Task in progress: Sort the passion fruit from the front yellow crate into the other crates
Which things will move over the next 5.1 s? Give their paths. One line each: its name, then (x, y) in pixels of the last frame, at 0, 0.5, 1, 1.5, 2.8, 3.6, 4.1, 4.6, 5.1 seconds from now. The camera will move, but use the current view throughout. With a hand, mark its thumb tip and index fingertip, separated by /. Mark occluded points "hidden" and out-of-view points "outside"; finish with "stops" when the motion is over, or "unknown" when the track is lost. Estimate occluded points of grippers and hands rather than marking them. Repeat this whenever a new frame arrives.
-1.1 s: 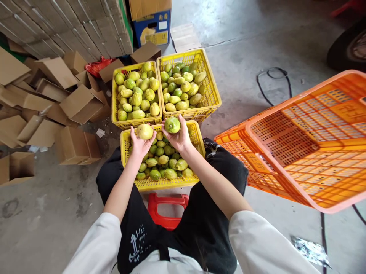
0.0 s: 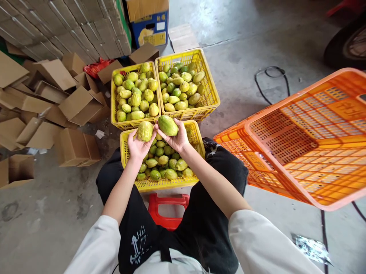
green passion fruit: (168, 126) (168, 124) (166, 122) (169, 119) (167, 122) (164, 122) (160, 122) (162, 121) (171, 133)
right hand: (172, 117)/(165, 117) (175, 120)/(169, 113) (173, 112)/(165, 114) (178, 113)/(164, 115) (175, 113)/(162, 116) (171, 115)/(165, 113) (167, 117)/(163, 119) (163, 124)/(165, 118) (171, 118)/(165, 122)

